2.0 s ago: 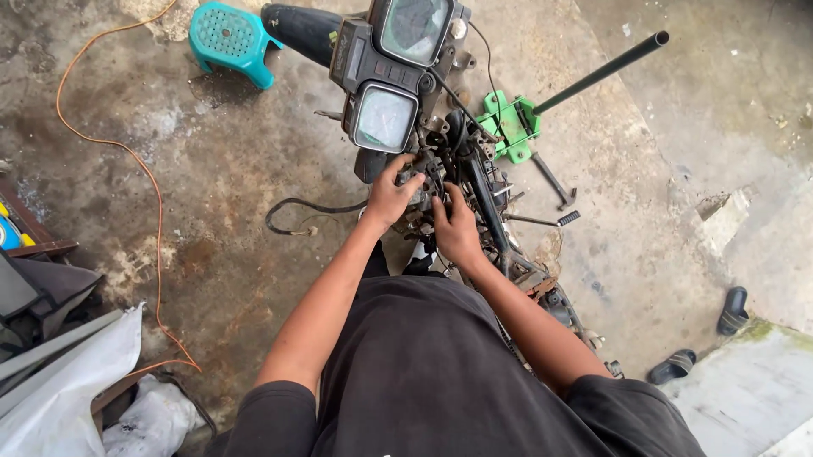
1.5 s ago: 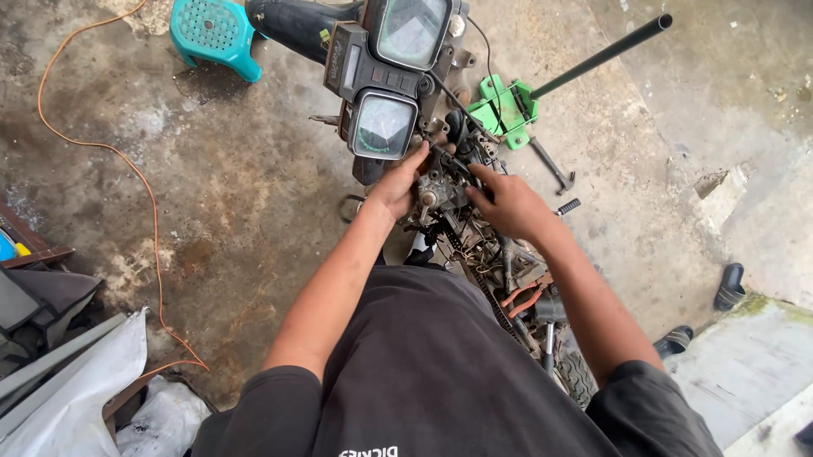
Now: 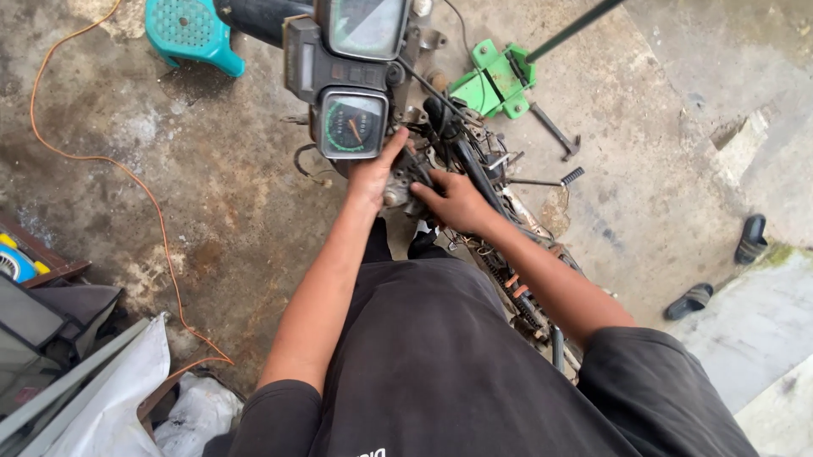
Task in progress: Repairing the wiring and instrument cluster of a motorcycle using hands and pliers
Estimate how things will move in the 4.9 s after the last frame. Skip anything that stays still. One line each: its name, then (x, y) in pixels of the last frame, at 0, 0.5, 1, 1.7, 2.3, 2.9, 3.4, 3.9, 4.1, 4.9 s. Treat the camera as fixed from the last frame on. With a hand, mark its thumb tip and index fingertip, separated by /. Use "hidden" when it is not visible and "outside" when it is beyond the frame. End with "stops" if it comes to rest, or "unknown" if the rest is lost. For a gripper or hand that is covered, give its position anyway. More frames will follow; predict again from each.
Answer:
black and silver clutch lever assembly: (426, 179) (430, 178) (435, 170) (432, 171) (422, 166) (427, 164) (426, 160) (425, 159) stops
left hand: (412, 133)/(405, 138) (397, 131)/(410, 127) (394, 133)/(405, 128) (407, 130)/(413, 127) stops
right hand: (410, 190)/(416, 197) (425, 182)/(436, 191) (432, 180)/(449, 187) (423, 185)/(437, 195) (412, 170)/(417, 164) (414, 172)/(418, 171) (414, 170)/(425, 169) (415, 175)/(426, 173) (413, 177)/(428, 175) (430, 173)/(445, 170)

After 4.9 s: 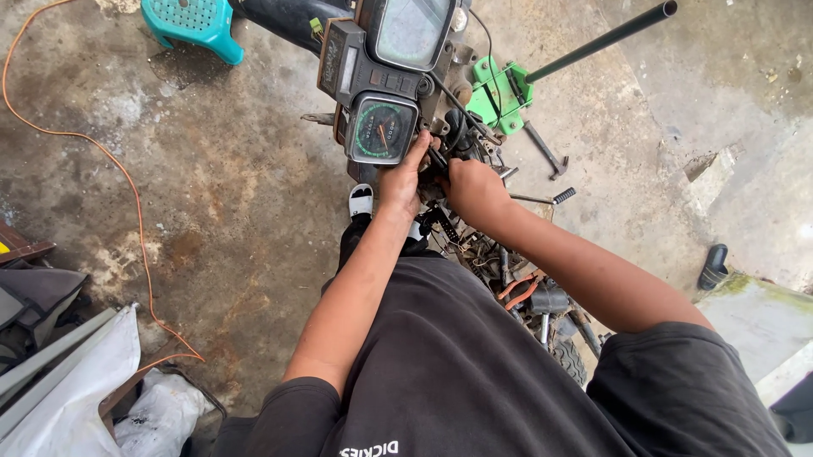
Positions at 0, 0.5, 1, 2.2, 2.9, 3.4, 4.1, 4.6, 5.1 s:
black and silver clutch lever assembly: (440, 165) (445, 191) (447, 191) (417, 202) (418, 201) (416, 200) (444, 188) (445, 184) (459, 182)
left hand: (430, 135)/(427, 140) (417, 135)/(433, 138) (416, 137)/(428, 138) (391, 149)/(410, 148) (407, 152)/(411, 147) (406, 143)/(403, 146) (414, 139)/(425, 134) (417, 143)/(426, 139) (445, 152)/(444, 129)
right hand: (444, 181)/(459, 180) (457, 183)/(458, 200) (480, 181)/(441, 200) (417, 199)/(422, 186) (423, 200)/(422, 198) (428, 204)/(458, 188) (451, 191)/(439, 193) (453, 195)/(460, 179) (467, 190)/(451, 191)

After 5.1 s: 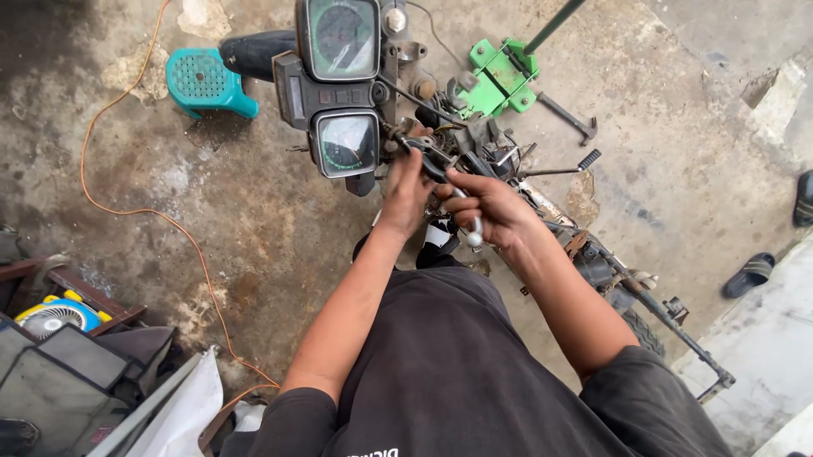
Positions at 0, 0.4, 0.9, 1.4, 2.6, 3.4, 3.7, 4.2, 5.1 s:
black and silver clutch lever assembly: (438, 171) (388, 183) (390, 186) (412, 194) (371, 297) (353, 283) (345, 289) (342, 282) (341, 280)
orange-handled pliers: (574, 248) (564, 262) (559, 249) (603, 250) (416, 241) (391, 227) (390, 218) (391, 229) (385, 223)
left hand: (411, 146)/(413, 125) (420, 196)/(412, 173) (425, 201)/(406, 167) (433, 209)/(433, 204) (383, 313)/(369, 270) (372, 274)/(356, 270) (366, 268)/(361, 278) (365, 270)/(355, 275) (362, 270)/(353, 278)
right hand: (448, 177)/(436, 182) (552, 239)/(551, 244) (540, 267)/(570, 262) (595, 248)/(592, 262) (448, 260)/(448, 262) (420, 253)/(414, 260) (416, 253)/(423, 252) (391, 259)/(426, 272) (392, 255)/(419, 265)

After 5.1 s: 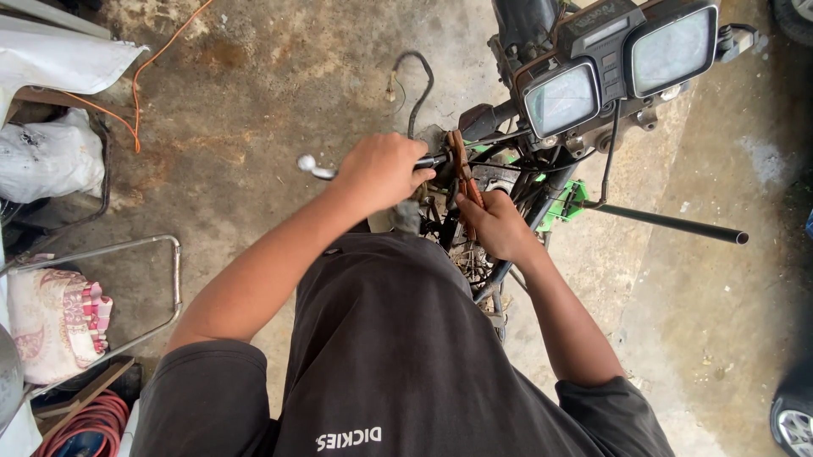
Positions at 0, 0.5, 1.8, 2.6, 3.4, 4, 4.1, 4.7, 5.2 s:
black and silver clutch lever assembly: (403, 166) (403, 165) (404, 128) (415, 110) (426, 91) (424, 115) (426, 112) (436, 111) (440, 110)
orange-handled pliers: (465, 176) (466, 179) (463, 162) (463, 155) (462, 146) (471, 157) (471, 150) (477, 158) (478, 159)
left hand: (427, 181)/(410, 177) (425, 183)/(408, 175) (422, 145)/(416, 134) (438, 140)/(432, 123) (439, 123)/(436, 107) (446, 139)/(437, 124) (447, 140)/(437, 128) (452, 138)/(450, 122) (453, 138)/(451, 122)
right hand: (459, 202)/(464, 230) (458, 202)/(469, 238) (452, 179)/(457, 210) (445, 174)/(441, 203) (450, 158)/(450, 177) (459, 179)/(467, 194) stops

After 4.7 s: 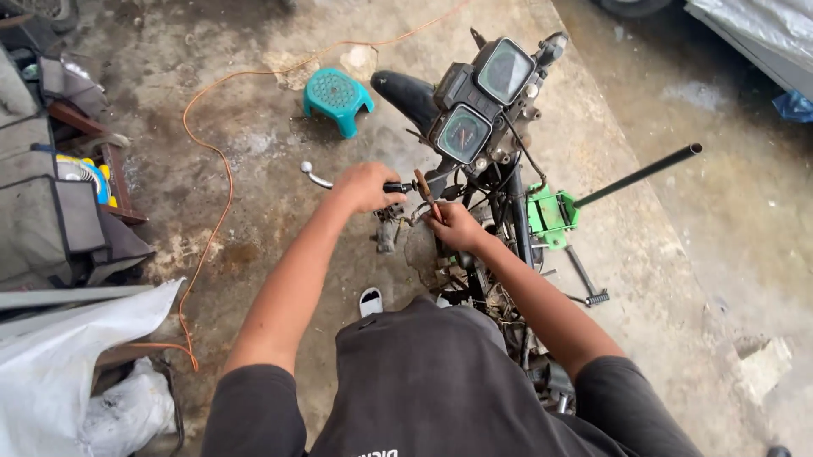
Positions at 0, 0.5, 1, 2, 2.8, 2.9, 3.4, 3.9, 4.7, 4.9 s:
right hand: (424, 220)/(439, 230) (426, 219)/(441, 230) (421, 220)/(435, 238) (418, 221)/(430, 242) (434, 237)/(447, 236) (432, 241)/(443, 234) (434, 242)/(445, 217) (439, 251)/(429, 223) (439, 213)/(431, 212) (438, 228)/(432, 217)

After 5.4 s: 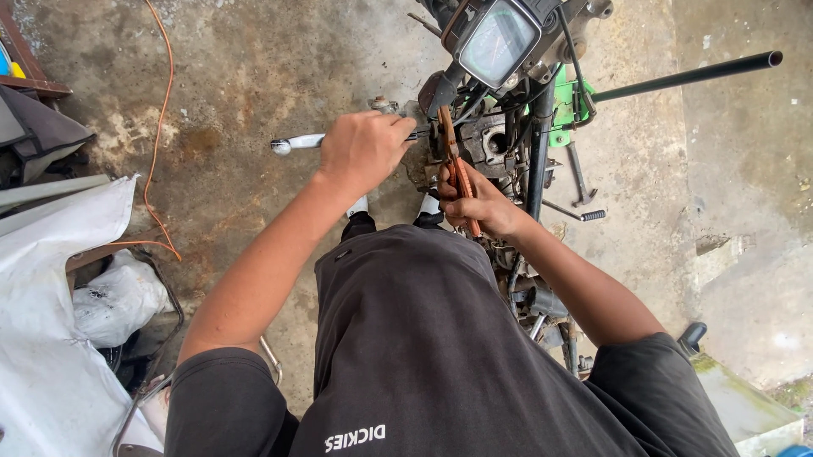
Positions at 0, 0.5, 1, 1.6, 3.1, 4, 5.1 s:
black and silver clutch lever assembly: (375, 136) (375, 138) (381, 136) (382, 144) (380, 151) (388, 158) (412, 175)
orange-handled pliers: (455, 156) (447, 152) (452, 148) (447, 160) (448, 156) (459, 158) (480, 172)
left hand: (408, 144)/(406, 130) (407, 144)/(404, 133) (407, 136)/(409, 131) (405, 151)/(404, 145) (410, 155)/(404, 150) (414, 159)/(410, 151) (437, 180)/(432, 161)
right hand: (445, 213)/(442, 177) (441, 200)/(437, 161) (450, 189)/(448, 182) (447, 211)/(440, 180) (454, 193)/(444, 172) (466, 205)/(455, 172) (488, 221)/(488, 188)

